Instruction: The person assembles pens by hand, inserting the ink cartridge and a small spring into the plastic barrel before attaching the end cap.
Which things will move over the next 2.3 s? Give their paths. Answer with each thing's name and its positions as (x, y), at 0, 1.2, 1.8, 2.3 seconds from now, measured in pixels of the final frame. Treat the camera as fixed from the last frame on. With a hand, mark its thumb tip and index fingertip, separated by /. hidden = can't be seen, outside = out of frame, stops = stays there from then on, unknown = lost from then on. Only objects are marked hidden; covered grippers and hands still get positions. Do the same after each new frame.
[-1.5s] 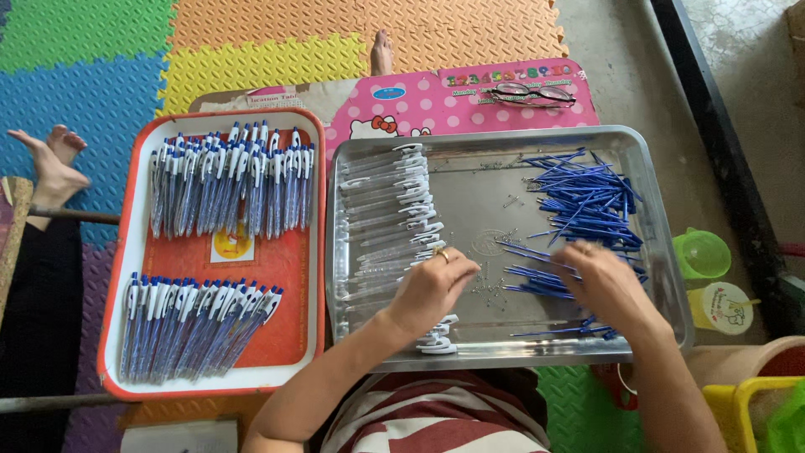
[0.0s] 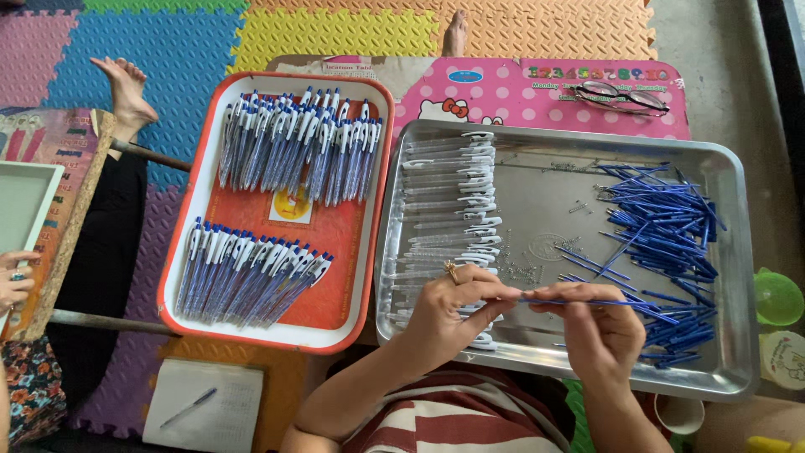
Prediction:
blue ink cartridge: (589, 302) (611, 292) (575, 303) (446, 306)
clear pen barrel with white clip: hidden hidden (462, 286) (407, 315)
left hand: (510, 305)/(516, 290) (443, 264)/(450, 268) (468, 289)/(475, 280) (410, 331)/(401, 313)
right hand: (575, 304)/(567, 299) (614, 290)/(605, 281) (546, 301)/(532, 297) (438, 309)/(442, 290)

